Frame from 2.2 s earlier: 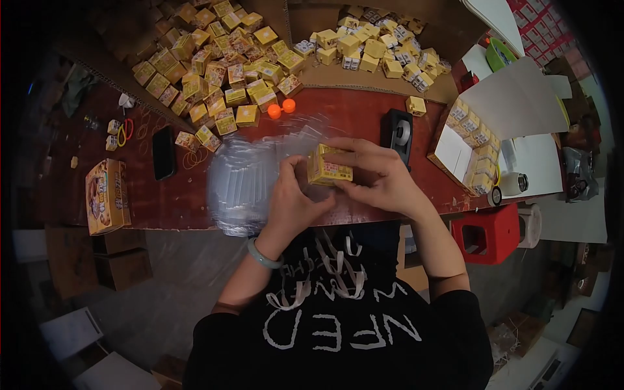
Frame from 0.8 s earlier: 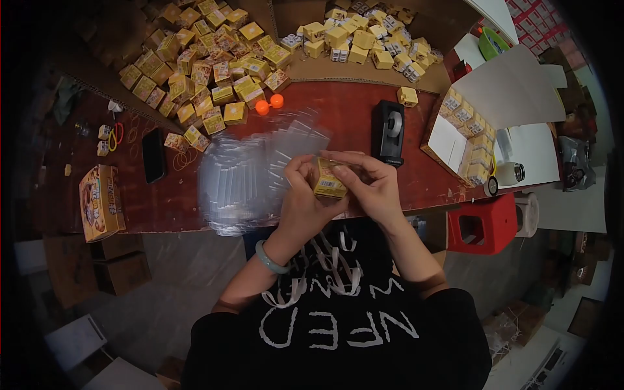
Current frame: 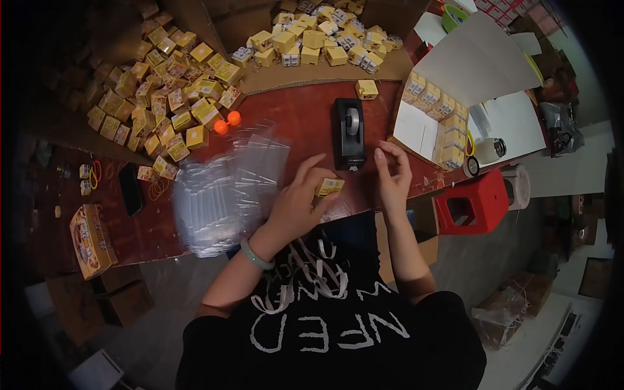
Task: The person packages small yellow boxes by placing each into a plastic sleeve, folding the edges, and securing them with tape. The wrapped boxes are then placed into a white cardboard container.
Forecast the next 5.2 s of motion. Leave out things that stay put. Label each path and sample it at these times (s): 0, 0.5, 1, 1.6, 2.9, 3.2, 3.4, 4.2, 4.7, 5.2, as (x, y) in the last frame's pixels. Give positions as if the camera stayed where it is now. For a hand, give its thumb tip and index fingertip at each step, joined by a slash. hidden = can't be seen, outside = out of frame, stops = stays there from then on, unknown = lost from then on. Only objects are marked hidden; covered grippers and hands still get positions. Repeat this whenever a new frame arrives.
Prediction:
small yellow printed box: (330, 186) (325, 173) (338, 188) (346, 204) (249, 206) (233, 197) (243, 179) (254, 196) hidden hidden
clear plastic sleeve: (329, 186) (325, 174) (338, 188) (345, 203) (253, 205) (235, 195) (246, 176) (252, 189) (257, 186) (265, 195)
pale yellow cube keychain: hidden hidden hidden hidden hidden (276, 36) (265, 53) (245, 168) (257, 186) (265, 194)
piece of clear tape: hidden (354, 164) (372, 176) (339, 183) hidden hidden hidden hidden hidden hidden
left hand: (335, 195)/(331, 177) (339, 194)/(344, 182) (348, 209)/(341, 176) (357, 224)/(353, 184) (280, 217)/(247, 188) (261, 200)/(222, 179) (268, 181)/(226, 157) (279, 185)/(226, 162) (286, 191)/(226, 178) (301, 194)/(247, 173)
right hand: (377, 153)/(381, 145) (356, 171)/(354, 169) (380, 178)/(376, 164) (351, 198)/(334, 166) (281, 53)/(274, 41) (283, 45)/(271, 36) (278, 66)/(269, 42) (269, 186)/(248, 154) (281, 161)/(273, 132) (268, 191)/(251, 168)

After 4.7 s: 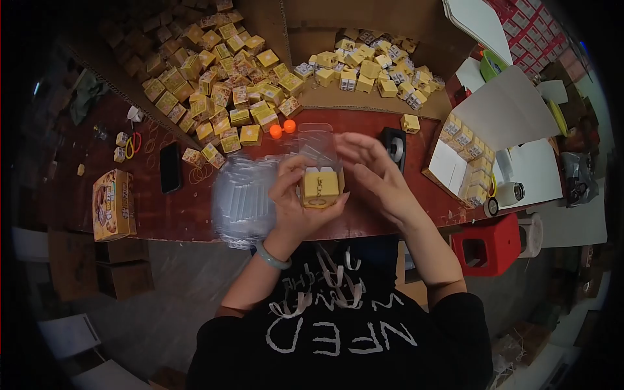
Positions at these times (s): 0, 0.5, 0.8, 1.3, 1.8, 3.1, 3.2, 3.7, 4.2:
small yellow printed box: hidden hidden hidden hidden hidden hidden hidden (376, 225) (382, 238)
clear plastic sleeve: (321, 185) (328, 193) (335, 191) (349, 200) (363, 203) (368, 191) (368, 190) (379, 209) (388, 222)
pale yellow cube keychain: (321, 185) (328, 192) (335, 190) (349, 199) (363, 202) (368, 191) (367, 190) (382, 202) (392, 216)
piece of clear tape: hidden hidden hidden hidden hidden (396, 178) (392, 190) (425, 193) (402, 198)
left hand: (341, 196)/(300, 171) (354, 200)/(316, 172) (359, 198)/(317, 159) (376, 214)/(335, 168) (386, 216)/(360, 168) (373, 208)/(381, 202) (374, 206)/(381, 200) (394, 223)/(391, 187) (405, 241)/(406, 187)
right hand: (351, 166)/(344, 142) (334, 189)/(324, 167) (337, 195)/(331, 168) (348, 214)/(345, 196) (376, 204)/(372, 185) (401, 180)/(398, 183) (395, 191)/(392, 195) (429, 199)/(430, 189) (412, 213)/(396, 188)

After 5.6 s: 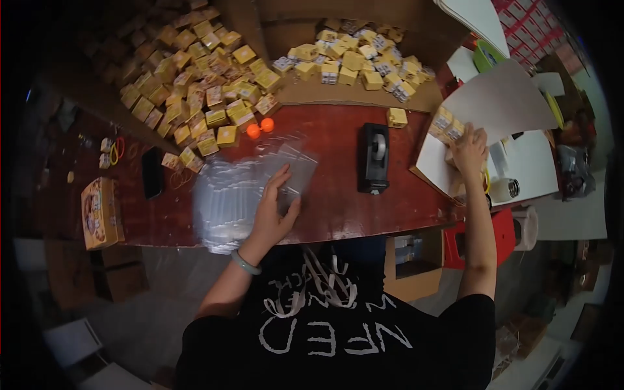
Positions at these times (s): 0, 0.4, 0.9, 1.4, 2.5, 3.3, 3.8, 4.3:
clear plastic sleeve: (456, 154) (446, 132) (457, 154) stops
pale yellow cube keychain: hidden (447, 131) (461, 151) stops
clear plastic sleeve: (291, 171) (291, 171) (299, 155) (275, 192) (232, 174) (248, 186) (265, 185) (269, 177)
small yellow printed box: hidden hidden hidden hidden (317, 161) (322, 172) (278, 150) (288, 170)
left hand: (299, 199)/(291, 172) (316, 172)/(276, 137) (313, 178)/(267, 139) (299, 214)/(305, 207) (262, 186)/(238, 162) (278, 196)/(253, 166) (296, 193)/(260, 163) (305, 193)/(268, 162)
right hand: (453, 142)/(470, 124) (435, 127)/(445, 118) (284, 146)/(292, 138) (306, 197)/(303, 159) (345, 135)/(343, 110) (334, 179)/(322, 163) (298, 168)/(282, 145) (304, 187)/(284, 165)

